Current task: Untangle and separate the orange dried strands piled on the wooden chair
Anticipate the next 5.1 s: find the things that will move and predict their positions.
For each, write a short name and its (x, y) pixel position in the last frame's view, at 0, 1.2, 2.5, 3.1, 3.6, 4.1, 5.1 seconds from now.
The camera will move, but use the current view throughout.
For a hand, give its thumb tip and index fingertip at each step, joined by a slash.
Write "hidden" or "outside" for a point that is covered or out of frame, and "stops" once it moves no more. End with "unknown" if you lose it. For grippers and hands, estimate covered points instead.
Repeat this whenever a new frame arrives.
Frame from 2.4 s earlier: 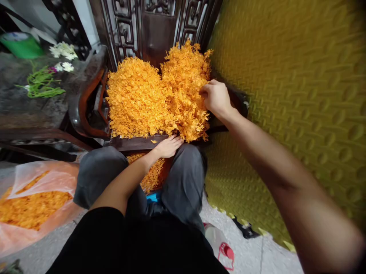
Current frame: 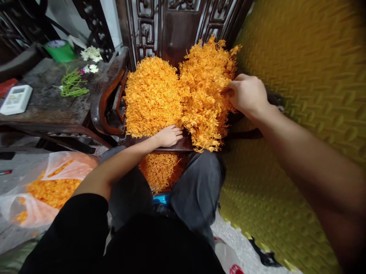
branched orange sprig: hidden hidden (212, 227) (197, 188) (198, 187) (201, 178) (173, 193)
small orange sprig fragment: hidden hidden (250, 215) hidden hidden hidden (158, 77)
right hand: (230, 93)/(224, 93) (210, 140)/(215, 127) (210, 227)/(207, 229) (187, 205)/(184, 199) (206, 182)/(209, 182) (206, 170)/(209, 169) (158, 77)/(155, 77)

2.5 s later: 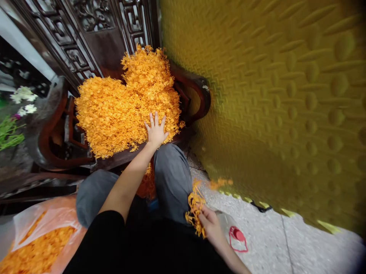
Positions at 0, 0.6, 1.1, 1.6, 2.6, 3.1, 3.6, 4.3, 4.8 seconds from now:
branched orange sprig: (196, 209) (168, 182) (170, 180) (170, 172) (146, 198) (103, 191) (105, 146) (107, 137) (106, 131)
small orange sprig fragment: (220, 183) hidden hidden hidden (103, 98) hidden hidden hidden hidden
left hand: (169, 133)/(165, 116) (169, 176)/(170, 165) (167, 174)/(169, 165) (167, 172)/(171, 160) (148, 187)/(154, 179) (91, 175)/(96, 169) (120, 154)/(123, 156) (106, 127)/(110, 131) (106, 124)/(107, 125)
right hand: (195, 210)/(193, 213) (165, 201)/(163, 197) (191, 170)/(194, 168) (189, 159)/(191, 157) (100, 99)/(98, 100) (96, 105)/(91, 99) (92, 138)/(105, 140) (106, 134)/(99, 125) (106, 135)/(106, 122)

